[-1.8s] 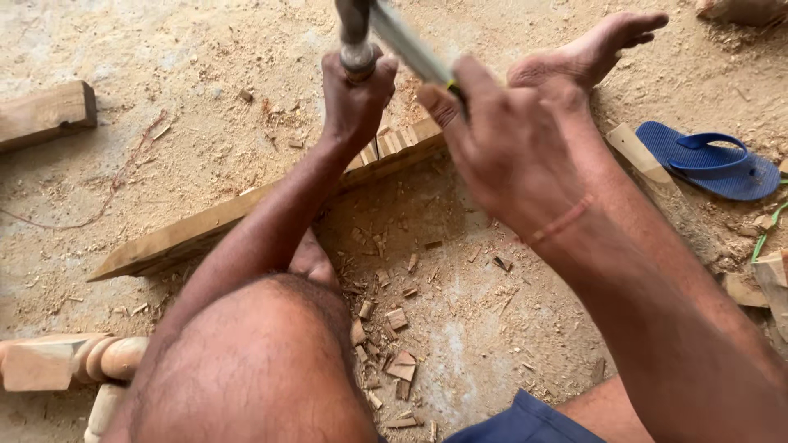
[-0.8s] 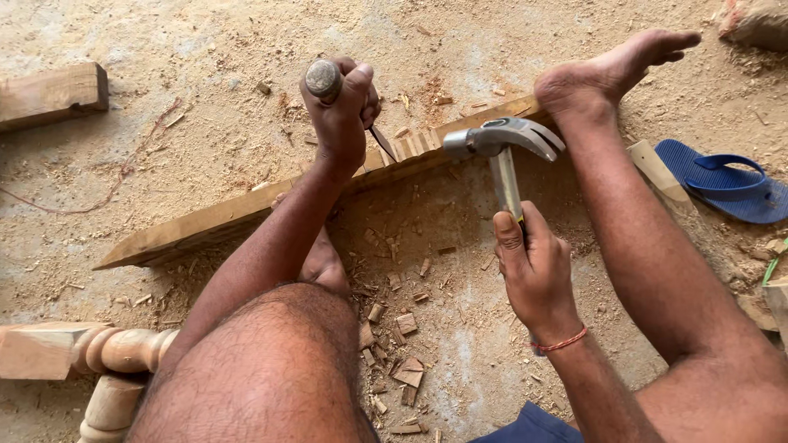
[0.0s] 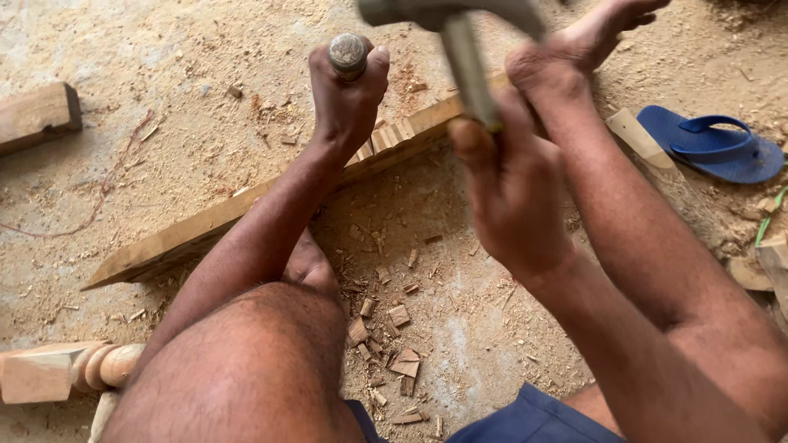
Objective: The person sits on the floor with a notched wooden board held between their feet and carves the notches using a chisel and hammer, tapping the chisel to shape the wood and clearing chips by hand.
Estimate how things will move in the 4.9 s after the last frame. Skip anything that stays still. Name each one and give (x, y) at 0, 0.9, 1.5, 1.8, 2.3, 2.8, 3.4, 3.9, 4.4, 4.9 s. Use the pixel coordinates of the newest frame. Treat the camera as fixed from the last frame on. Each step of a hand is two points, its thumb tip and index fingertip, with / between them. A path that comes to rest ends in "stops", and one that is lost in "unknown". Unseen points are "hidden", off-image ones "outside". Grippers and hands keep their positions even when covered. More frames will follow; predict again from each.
wooden-handled chisel: (351, 71) (293, 95) (319, 92) (323, 92) (338, 83) (333, 89) (339, 82) (298, 83) (319, 93) (352, 84)
claw hammer: (473, 80) (493, 126) (486, 144) (487, 142) (421, 81) (436, 48) (451, 34) (470, 119) (465, 128) (454, 81)
left hand: (377, 49)/(374, 76) (253, 38)/(263, 69) (335, 52)/(331, 67) (344, 52)/(342, 73) (365, 51)/(364, 62) (352, 52)/(352, 61) (360, 51)/(362, 63) (252, 31)/(260, 60) (337, 56)/(334, 68) (381, 60)/(380, 75)
right hand: (470, 124)/(463, 125) (487, 163)/(481, 179) (481, 180)/(483, 195) (484, 180)/(484, 196) (430, 115)/(446, 127) (441, 75)/(437, 66) (454, 76)/(440, 42) (474, 159)/(480, 174) (468, 170)/(476, 177) (460, 104)/(453, 100)

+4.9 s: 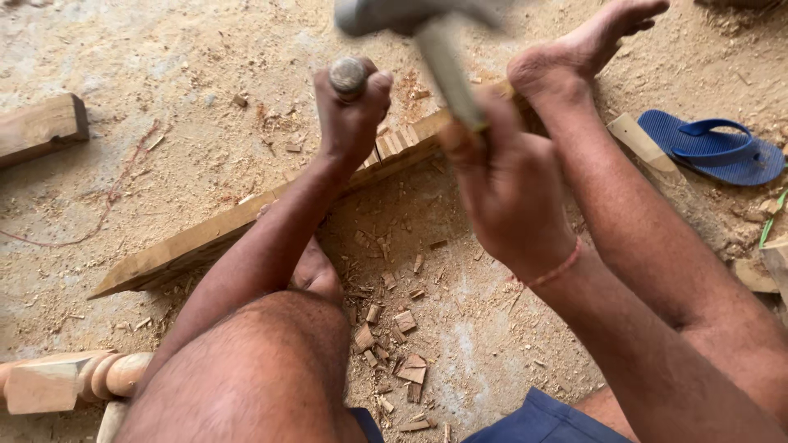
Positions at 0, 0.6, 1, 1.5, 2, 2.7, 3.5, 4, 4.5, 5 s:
wooden-handled chisel: (355, 96) (301, 66) (370, 42) (378, 61) (381, 69) (385, 73) (391, 70) (396, 71) (402, 78) (410, 82)
claw hammer: (456, 89) (514, 214) (513, 219) (511, 219) (510, 219) (505, 222) (504, 222) (520, 194) (557, 39) (526, 62)
left hand: (382, 73)/(381, 86) (261, 7)/(263, 16) (427, 4)/outside (436, 25)/(411, 48) (440, 37)/(420, 52) (445, 48)/(429, 59) (455, 42)/(437, 56) (450, 49)/(438, 57) (451, 55)/(444, 56) (452, 65)/(457, 59)
right hand: (463, 110)/(455, 107) (505, 226)/(501, 253) (507, 237)/(504, 262) (506, 235)/(504, 257) (505, 235)/(503, 257) (499, 238)/(497, 254) (498, 238)/(494, 255) (519, 210)/(504, 225) (557, 49)/(530, 79) (532, 68)/(517, 101)

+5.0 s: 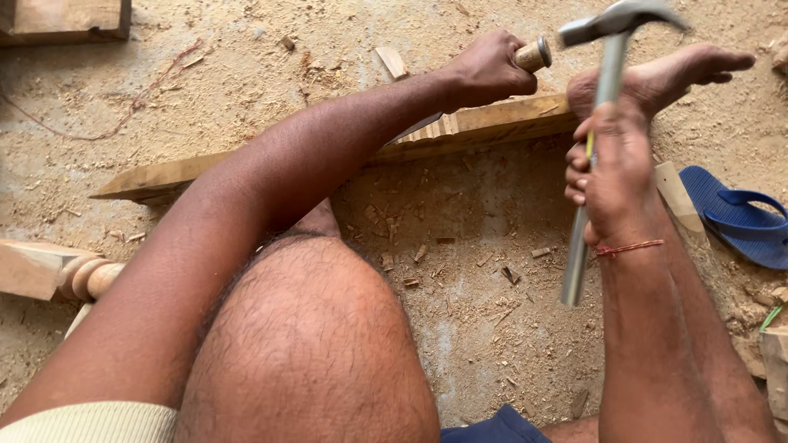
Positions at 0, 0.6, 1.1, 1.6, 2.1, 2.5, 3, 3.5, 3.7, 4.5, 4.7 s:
wooden-handled chisel: (475, 87) (474, 94) (479, 92) (477, 80) (480, 65) (486, 60) (475, 33) (474, 53) stops
claw hammer: (606, 101) (621, 107) (608, 104) (607, 94) (712, 73) (647, 113) (632, 153) (563, 238) (564, 235) (558, 236) (557, 235)
left hand: (522, 82)/(528, 77) (519, 90)/(524, 78) (523, 91)/(530, 78) (525, 76)/(528, 65) (537, 48)/(531, 31) (544, 44)/(533, 34) (516, 32)/(507, 29) (538, 19)/(515, 28) (534, 29)/(514, 39) (541, 40)/(519, 46) (540, 37)/(519, 36)
right hand: (612, 109)/(583, 136) (629, 108)/(595, 132) (617, 110)/(599, 131) (640, 94)/(609, 125) (739, 31)/(671, 70) (618, 52)/(597, 93) (633, 166)/(593, 186) (564, 249)/(541, 267) (564, 246)/(543, 263) (557, 246)/(537, 264) (554, 246)/(535, 264)

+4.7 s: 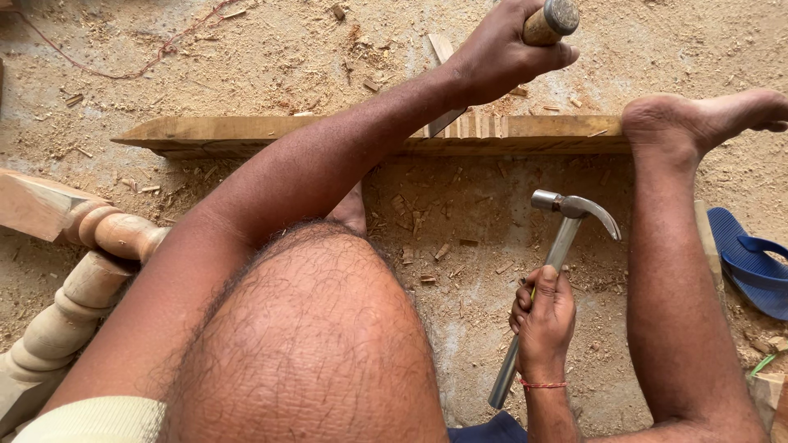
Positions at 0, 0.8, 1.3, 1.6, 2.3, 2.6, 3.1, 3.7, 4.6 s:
wooden-handled chisel: (505, 64) (506, 65) (508, 65) (518, 67) (522, 81) (517, 80) (511, 68) (511, 63) hidden
claw hammer: (554, 260) (552, 251) (700, 139) (722, 115) (657, 113) (661, 109) (697, 124) (678, 103) (601, 252)
left hand: (576, 54)/(555, 49) (580, 57)/(553, 56) (570, 59)/(558, 43) (574, 66)/(571, 54) (571, 82)/(578, 66) (570, 79)/(577, 63) (577, 57)/(593, 32) (575, 48)/(579, 22) unknown
right hand: (550, 271)/(527, 285) (543, 266)/(527, 280) (675, 142)/(629, 159) (741, 98)/(677, 124) (693, 113)/(646, 142) (666, 118)/(628, 155) (734, 86)/(680, 110) (782, 84)/(718, 109) (598, 259)/(573, 279)

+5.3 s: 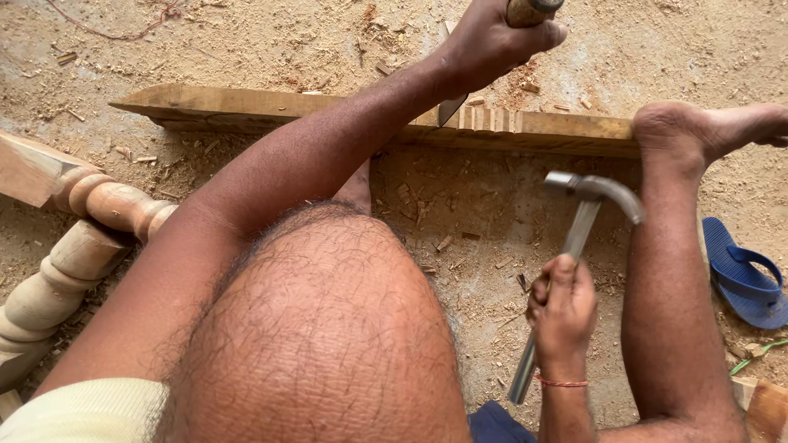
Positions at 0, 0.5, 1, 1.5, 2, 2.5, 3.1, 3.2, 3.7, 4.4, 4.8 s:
wooden-handled chisel: (495, 52) (505, 51) outside (516, 47) (489, 44) (489, 41) (502, 20) (520, 6) (434, 59) (410, 58) (412, 52)
claw hammer: (574, 249) (675, 82) (629, 214) (568, 258) (619, 192) (756, 29) (563, 275) (547, 282) (533, 269) (524, 263) (564, 203)
left hand: (555, 34)/(539, 38) (564, 39)/(548, 30) outside (575, 35)/(554, 36) (541, 34)/(512, 45) (540, 35)/(508, 47) outside outside (453, 14)/(433, 30) (435, 26)/(416, 44) (442, 21)/(425, 38)
right hand: (568, 256)/(546, 273) (662, 115)/(630, 131) (619, 229)/(586, 248) (561, 271)/(541, 288) (603, 223)/(577, 233) (663, 58)/(641, 89) (558, 281)/(533, 298) (543, 285)/(522, 302) (530, 275)/(511, 293) (520, 270)/(503, 289) (552, 214)/(536, 243)

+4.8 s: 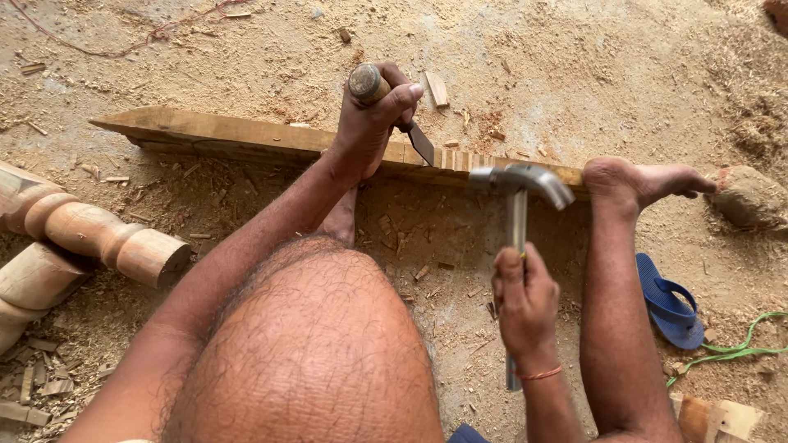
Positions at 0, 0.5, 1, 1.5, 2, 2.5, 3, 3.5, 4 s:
wooden-handled chisel: (394, 113) (392, 113) (383, 112) (380, 116) (379, 116) (387, 119) (394, 119) (402, 117) (412, 112)
claw hammer: (517, 244) (452, 89) (375, 20) (375, 64) (344, 42) (396, 72) (396, 52) (430, 84) (454, 41)
left hand: (420, 92)/(405, 103) (417, 92)/(409, 99) (405, 86)/(394, 97) (387, 92)/(376, 93) (388, 92)/(379, 91) (398, 98)/(389, 102) (411, 94)/(400, 103) (419, 97)/(413, 97) (442, 93)/(430, 107)
right hand: (508, 253)/(495, 277) (463, 102)/(489, 119) (395, 63)/(441, 79) (357, 65)/(410, 81) (357, 70)/(407, 86) (389, 80)/(438, 94) (406, 84)/(447, 97) (430, 100)/(475, 113) (453, 79)/(489, 98)

